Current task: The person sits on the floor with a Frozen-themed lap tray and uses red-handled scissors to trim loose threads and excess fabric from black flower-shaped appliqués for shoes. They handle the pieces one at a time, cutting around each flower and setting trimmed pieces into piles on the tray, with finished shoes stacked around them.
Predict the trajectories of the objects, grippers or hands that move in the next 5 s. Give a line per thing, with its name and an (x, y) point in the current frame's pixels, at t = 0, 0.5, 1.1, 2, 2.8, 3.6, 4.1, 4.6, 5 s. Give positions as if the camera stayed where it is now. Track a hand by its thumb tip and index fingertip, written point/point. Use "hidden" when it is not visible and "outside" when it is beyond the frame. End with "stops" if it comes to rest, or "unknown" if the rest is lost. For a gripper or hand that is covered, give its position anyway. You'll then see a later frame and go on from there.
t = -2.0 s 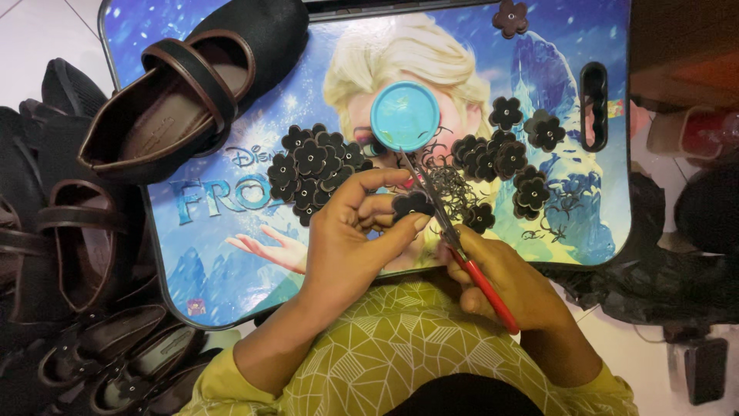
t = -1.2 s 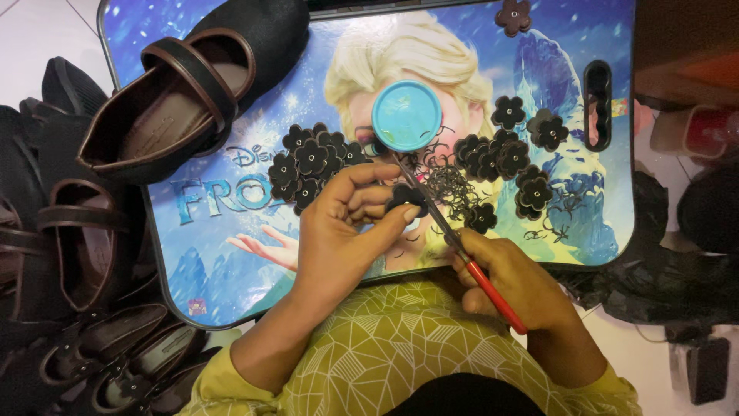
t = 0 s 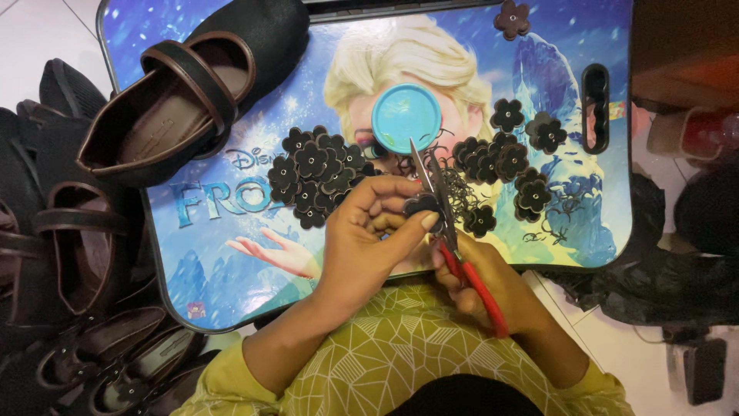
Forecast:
black flower appliqué: (423, 211) (419, 212) (415, 209) (406, 208) (411, 210) (401, 206) (400, 205) (399, 203) (409, 211)
left hand: (428, 221)/(417, 189) (421, 220)/(413, 193) (415, 219)/(408, 189) (407, 215)/(399, 183) (410, 217)/(402, 183) (400, 211)/(385, 174) (399, 209)/(384, 174) (395, 209)/(380, 173) (407, 215)/(395, 181)
right hand: (464, 300)/(438, 265) (465, 304)/(442, 264) (468, 303)/(447, 266) (466, 305)/(440, 265) (472, 308)/(444, 261) (472, 308)/(446, 269) (463, 305)/(453, 270) (463, 306)/(467, 275) (463, 303)/(427, 252)

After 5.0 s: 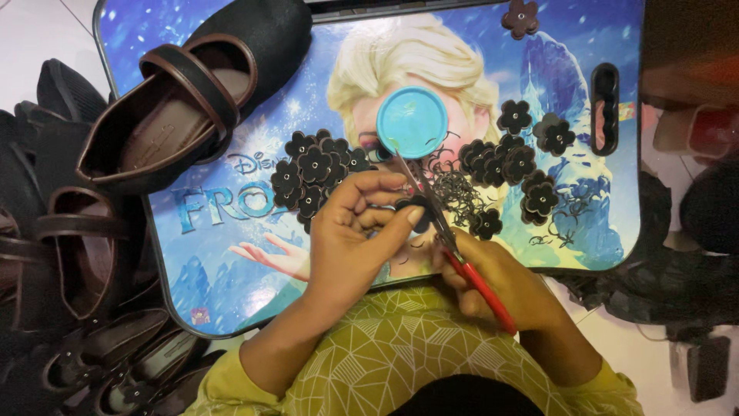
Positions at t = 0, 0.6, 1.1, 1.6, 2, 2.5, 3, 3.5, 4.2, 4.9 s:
red-handled scissors: (451, 246) (451, 244) (452, 245) (454, 249) (454, 250) (456, 252) (475, 241) (569, 199) (582, 206) (596, 193)
black flower appliqué: (413, 213) (424, 216) (421, 216) (413, 214) (406, 210) (399, 208) (362, 205) hidden hidden hidden
pile of black fabric trimmings: (456, 193) (456, 193) (456, 193) (456, 193) (456, 193) (456, 193) (456, 193) (456, 193) (452, 162) (450, 158)
left hand: (411, 217)/(399, 183) (424, 221)/(415, 195) (419, 222)/(417, 193) (409, 215)/(402, 185) (403, 213)/(394, 181) (396, 207)/(386, 177) (360, 200)/(349, 167) (444, 258)/(449, 241) (441, 213)/(444, 190) (475, 218)/(464, 199)
right hand: (469, 308)/(431, 253) (466, 302)/(435, 262) (470, 302)/(448, 266) (469, 302)/(454, 268) (470, 305)/(453, 268) (470, 310)/(471, 277) (487, 298)/(462, 260) (543, 248)/(538, 219) (528, 226)/(570, 208) (529, 209)/(567, 198)

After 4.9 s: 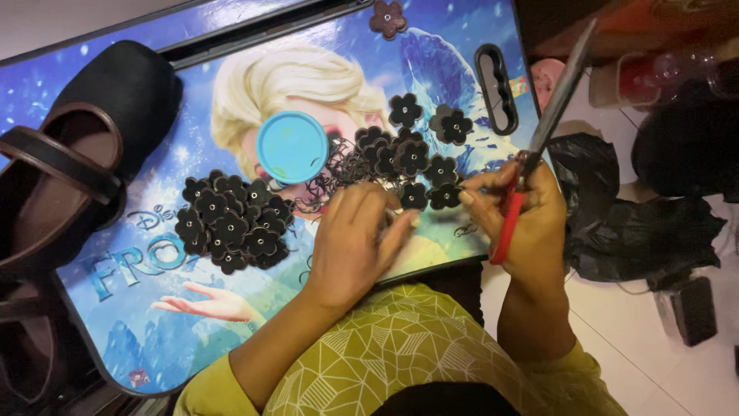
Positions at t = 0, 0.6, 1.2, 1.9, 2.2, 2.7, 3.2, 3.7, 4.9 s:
red-handled scissors: (525, 168) (457, 180) (449, 172) (462, 138) (459, 138) (423, 214) (437, 241) (465, 239) (465, 242)
black flower appliqué: (446, 196) (362, 217) (315, 245) (308, 242) (325, 271) (275, 236) (276, 237) (275, 257) hidden
pile of black fabric trimmings: (349, 171) (342, 181) (342, 181) (342, 181) (342, 181) (342, 181) (342, 181) (342, 181) (375, 166)
left hand: (413, 217)/(397, 200) (367, 218)/(363, 197) (328, 242)/(320, 231) (337, 214)/(330, 205) (359, 235)/(354, 228) (300, 209)/(294, 200) (299, 212)/(293, 203) (305, 243)/(300, 232) (404, 211)/(398, 195)
right hand: (468, 195)/(500, 178) (432, 207)/(464, 193) (421, 192)/(456, 181) (431, 161)/(466, 144) (432, 157)/(467, 148) (416, 243)/(443, 208) (437, 275)/(460, 244) (458, 269)/(472, 269) (475, 305)/(437, 256)

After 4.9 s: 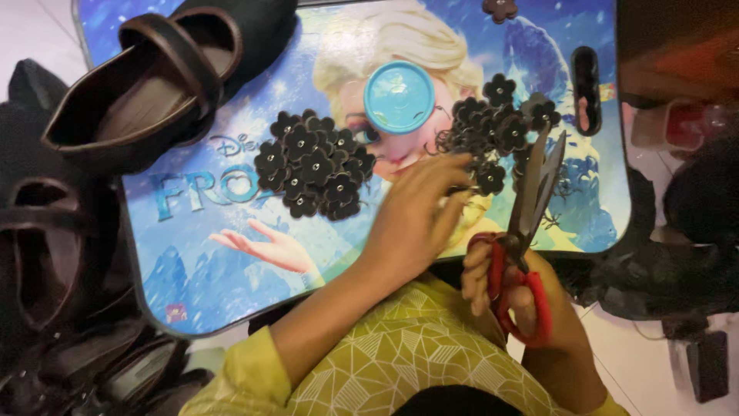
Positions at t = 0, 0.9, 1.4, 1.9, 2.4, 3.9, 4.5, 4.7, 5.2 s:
red-handled scissors: (516, 243) (438, 270) (435, 260) (436, 255) (435, 256) (433, 260) (436, 263) stops
black flower appliqué: hidden (393, 225) (397, 207) (399, 212) (399, 216) (393, 212) (400, 222) stops
left hand: (460, 201)/(459, 183) (397, 230)/(392, 206) (396, 216)/(394, 185) (400, 227)/(394, 179) (401, 231)/(392, 180) (390, 227)/(361, 164) (399, 236)/(371, 168) stops
right hand: (528, 303)/(476, 258) (445, 333)/(411, 278) (445, 309)/(405, 274) (440, 309)/(405, 269) (443, 314)/(416, 280) (451, 319)/(414, 285) (455, 323)/(419, 286) (459, 323)/(421, 287) (450, 323)/(426, 286)

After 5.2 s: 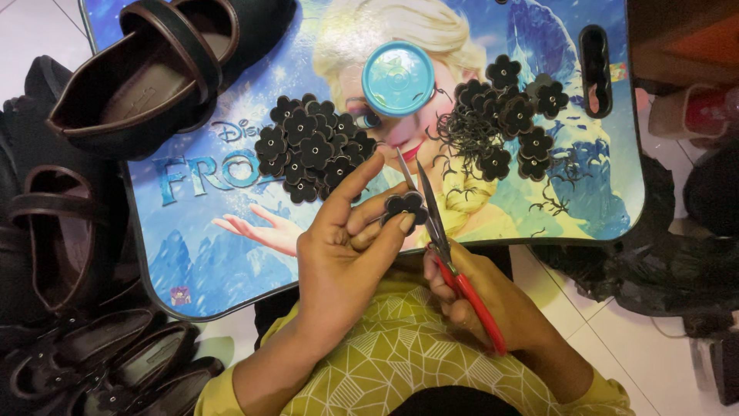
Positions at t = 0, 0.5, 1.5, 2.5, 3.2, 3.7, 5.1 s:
black flower appliqué: (405, 210) (402, 212) (394, 208) (414, 224) (417, 230) (419, 232) (402, 228)
left hand: (405, 223)/(376, 156) (400, 222)/(373, 157) (392, 215)/(366, 155) (413, 229)/(400, 186) (417, 235)/(408, 207) (419, 237)/(410, 209) (402, 236)/(391, 193)
right hand: (453, 311)/(431, 277) (460, 315)/(435, 281) (457, 319)/(448, 285) (467, 312)/(422, 274) (469, 317)/(425, 278) (448, 310)/(429, 280) (465, 317)/(446, 284)

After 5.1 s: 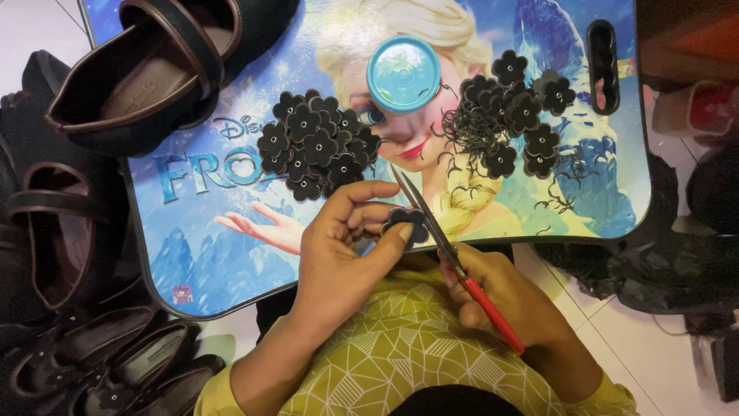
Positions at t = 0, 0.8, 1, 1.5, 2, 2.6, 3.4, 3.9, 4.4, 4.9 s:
black flower appliqué: (405, 225) (397, 217) (398, 212) (399, 214) (410, 220) (410, 220) (398, 214) (396, 212) (397, 211) (419, 231)
left hand: (405, 234)/(395, 191) (396, 223)/(383, 184) (402, 226)/(388, 183) (404, 228)/(394, 193) (416, 233)/(405, 198) (417, 231)/(405, 196) (400, 225)/(385, 184) (397, 222)/(382, 183) (398, 217)/(383, 183) (420, 236)/(412, 210)
right hand: (469, 316)/(449, 282) (465, 318)/(453, 288) (429, 303)/(444, 286) (456, 316)/(421, 278) (457, 313)/(423, 276) (459, 313)/(432, 272) (458, 322)/(447, 285) (456, 321)/(453, 286) (451, 320)/(447, 286) (460, 311)/(423, 281)

